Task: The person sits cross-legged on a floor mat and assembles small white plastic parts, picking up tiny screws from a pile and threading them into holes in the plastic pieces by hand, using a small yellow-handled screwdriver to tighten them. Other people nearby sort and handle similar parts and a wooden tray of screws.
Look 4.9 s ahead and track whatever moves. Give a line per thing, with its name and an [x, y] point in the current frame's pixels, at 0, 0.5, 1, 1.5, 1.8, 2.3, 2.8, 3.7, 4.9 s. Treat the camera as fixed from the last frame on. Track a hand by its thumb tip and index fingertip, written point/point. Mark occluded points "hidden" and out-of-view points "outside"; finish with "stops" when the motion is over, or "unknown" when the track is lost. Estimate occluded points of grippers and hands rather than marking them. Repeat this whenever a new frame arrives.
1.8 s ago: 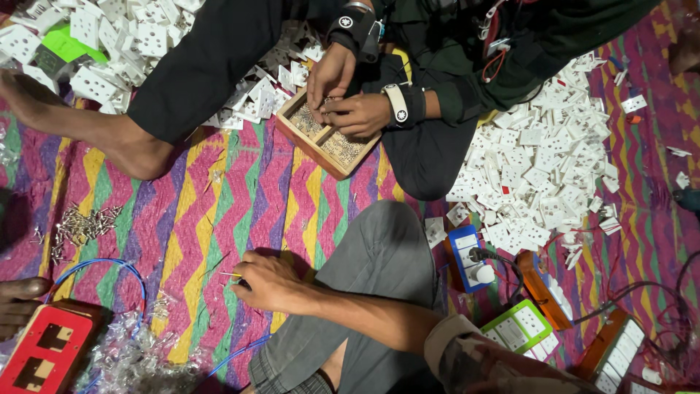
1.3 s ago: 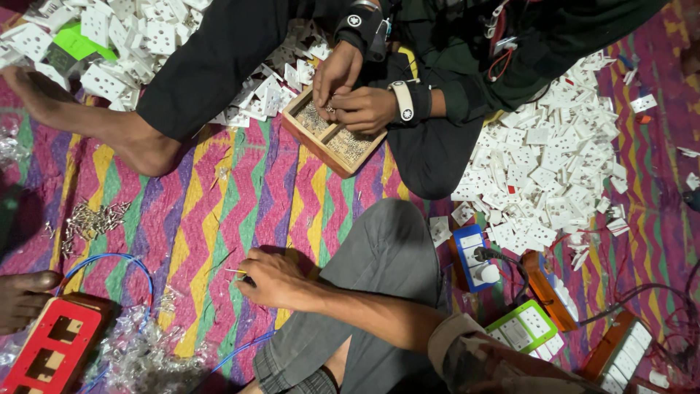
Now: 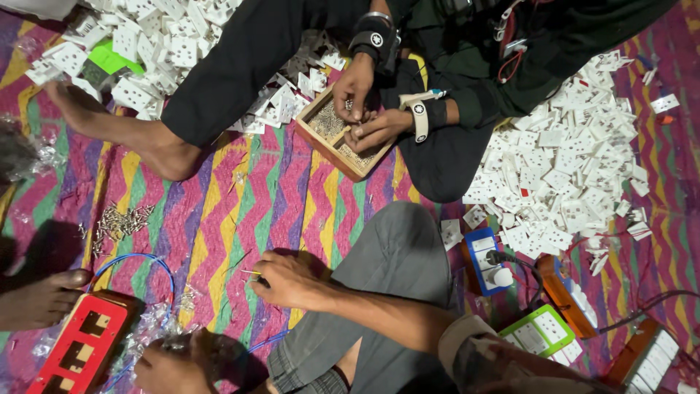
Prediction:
yellow-handled screwdriver: [256, 273] [256, 273] [251, 275] [247, 287] [245, 291] [248, 286] [250, 279] stops
left hand: [200, 335]/[151, 347] [180, 346]/[167, 347] [179, 328]/[175, 336] [225, 299]/[222, 305] [224, 301]/[226, 305] [235, 300]/[226, 295] [228, 298]/[226, 297] [230, 296]/[228, 293] [229, 296]/[224, 300]
right hand: [253, 288]/[257, 274] [256, 287]/[259, 277] [245, 292]/[247, 282] [239, 309]/[240, 295] [239, 316]/[238, 299] [241, 301]/[239, 292] [238, 296]/[240, 290] stops

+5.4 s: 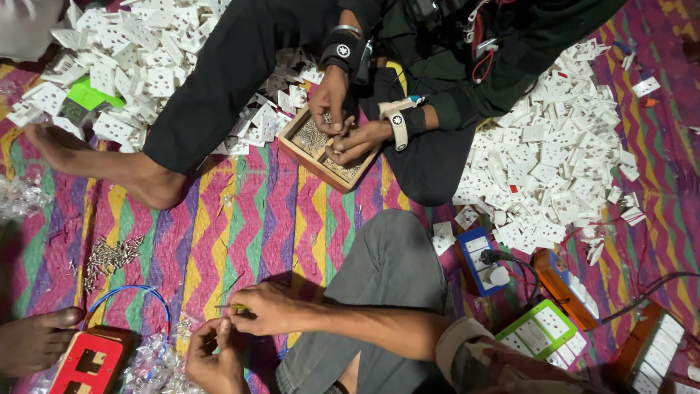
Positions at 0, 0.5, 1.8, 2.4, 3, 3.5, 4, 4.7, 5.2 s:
yellow-handled screwdriver: [236, 306] [237, 304] [270, 302] hidden hidden [269, 258] [253, 285] [247, 303] [256, 273]
small clear plastic screw packet: [224, 316] [226, 308] [232, 305] [226, 307] [231, 304] [211, 318] [231, 304] [237, 309] [236, 315]
left hand: [226, 322]/[221, 321] [228, 315]/[223, 311] [228, 309]/[230, 305] [219, 313]/[219, 311] [223, 309]/[217, 309] [215, 321]/[206, 319] [228, 310]/[227, 306] [242, 312]/[238, 309] [231, 319]/[233, 312]
right hand: [234, 321]/[233, 311] [234, 318]/[235, 305] [238, 290]/[231, 300] [237, 308]/[224, 303] [243, 303]/[243, 300] [250, 251]/[249, 245] [236, 303]/[227, 298] [237, 300]/[232, 295] [237, 286]/[227, 277]

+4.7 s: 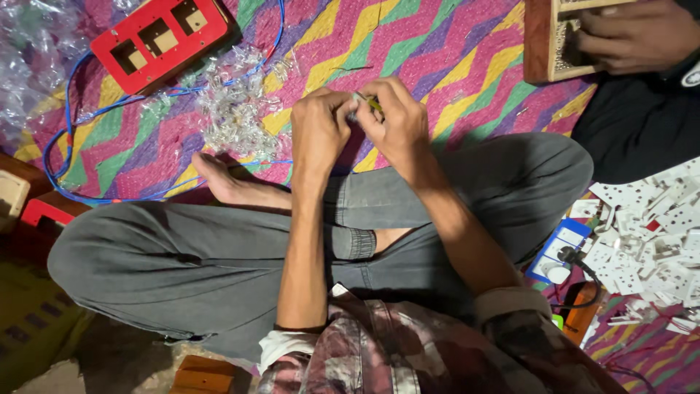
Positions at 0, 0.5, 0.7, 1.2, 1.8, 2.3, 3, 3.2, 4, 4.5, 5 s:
yellow-handled screwdriver: [374, 105] [399, 82] [387, 94] [379, 99] [372, 98] [378, 92] [404, 85] [379, 92] [359, 95] [355, 100] [351, 105]
small clear plastic screw packet: [355, 101] [342, 105] [347, 104] [339, 103] [344, 100] [349, 94] [327, 87] hidden hidden hidden hidden
left hand: [352, 107]/[352, 101] [337, 104]/[341, 99] [340, 105]/[342, 101] [335, 102]/[332, 100] [330, 92]/[330, 92] [335, 91]/[336, 89] [318, 90]/[316, 93] [275, 101]/[268, 100] [196, 122]/[186, 115] [204, 133]/[192, 123] [185, 133]/[171, 117]
right hand: [366, 92]/[369, 84] [372, 79]/[367, 60] [357, 100]/[352, 94] [347, 108]/[347, 102] [357, 93]/[348, 95] [359, 91]/[353, 92] [395, 86]/[396, 84] [380, 107]/[381, 102] [362, 113]/[358, 95] [476, 53]/[467, 22] [376, 124]/[361, 108]

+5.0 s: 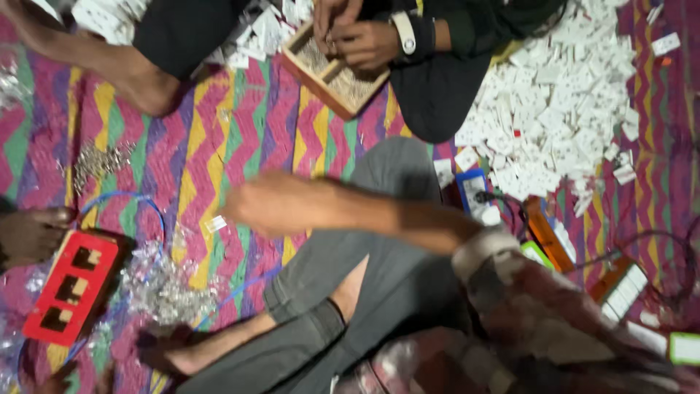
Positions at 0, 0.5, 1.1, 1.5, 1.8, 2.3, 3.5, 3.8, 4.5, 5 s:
yellow-handled screwdriver: [245, 213] [246, 218] [249, 216] [242, 215] [243, 216] [244, 218] [161, 229] [259, 195] [248, 206] [246, 204]
left hand: [135, 331]/[117, 327] [191, 314]/[151, 293] [168, 290]/[166, 294] [154, 316]/[149, 298] [161, 292]/[153, 297] [158, 295]/[153, 299] [184, 272]/[174, 269] [155, 281]/[145, 288] [143, 288]/[135, 291] [154, 291]/[121, 275]
right hand: [247, 215]/[231, 212] [268, 218]/[256, 218] [267, 217]/[259, 216] [264, 219]/[250, 213] [263, 220]/[256, 215] [263, 219]/[256, 217] [171, 242]/[80, 218] [252, 203]/[241, 198] [255, 209]/[244, 203] [256, 207]/[246, 202]

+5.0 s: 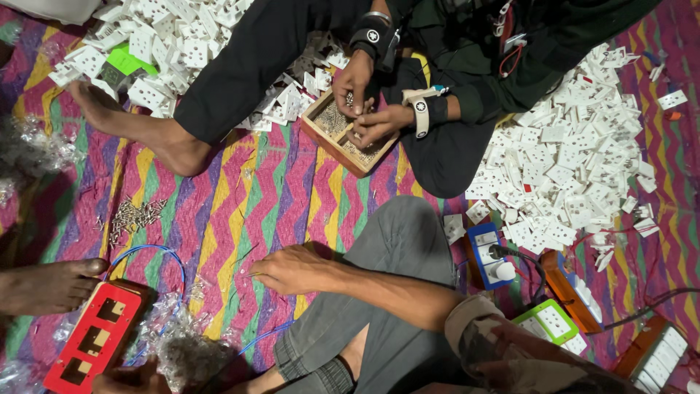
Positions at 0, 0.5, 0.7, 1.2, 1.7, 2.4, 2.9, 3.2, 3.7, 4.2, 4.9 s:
small clear plastic screw packet: hidden hidden [226, 311] [236, 305] [236, 304] [239, 293] [234, 304] [237, 295] [229, 298] [231, 306] [234, 316]
left hand: [153, 362]/[123, 345] [167, 346]/[145, 345] [218, 322]/[204, 324] [237, 310]/[224, 310] [232, 308]/[219, 305] [243, 286]/[232, 282] [234, 311]/[237, 314] [240, 301]/[236, 301] [224, 306]/[224, 306] [224, 309]/[220, 307] [232, 323]/[225, 308]
right hand: [261, 279]/[251, 272] [257, 283]/[248, 275] [248, 306]/[237, 287] [241, 310]/[242, 300] [242, 309]/[246, 298] [239, 298]/[238, 289] [234, 308]/[235, 299] [241, 296]/[244, 287] [239, 295]/[230, 291] [244, 310]/[229, 302] [253, 271]/[256, 270]

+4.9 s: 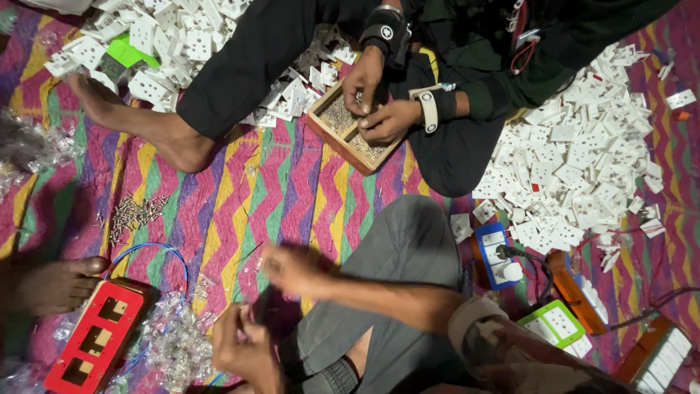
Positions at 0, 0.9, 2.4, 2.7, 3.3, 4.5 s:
small clear plastic screw packet: [245, 312] [237, 301] [238, 297] [236, 304] [234, 307] [245, 297]
left hand: [244, 319]/[237, 304] [235, 308]/[233, 305] [235, 287]/[236, 287] [234, 288]/[234, 290] [238, 291]/[236, 297] [242, 301]/[237, 301]
right hand: [264, 266]/[266, 265] [242, 303]/[240, 300] [245, 298]/[245, 291] [245, 307]/[244, 302] [241, 306]/[239, 301] [249, 303]/[246, 296]

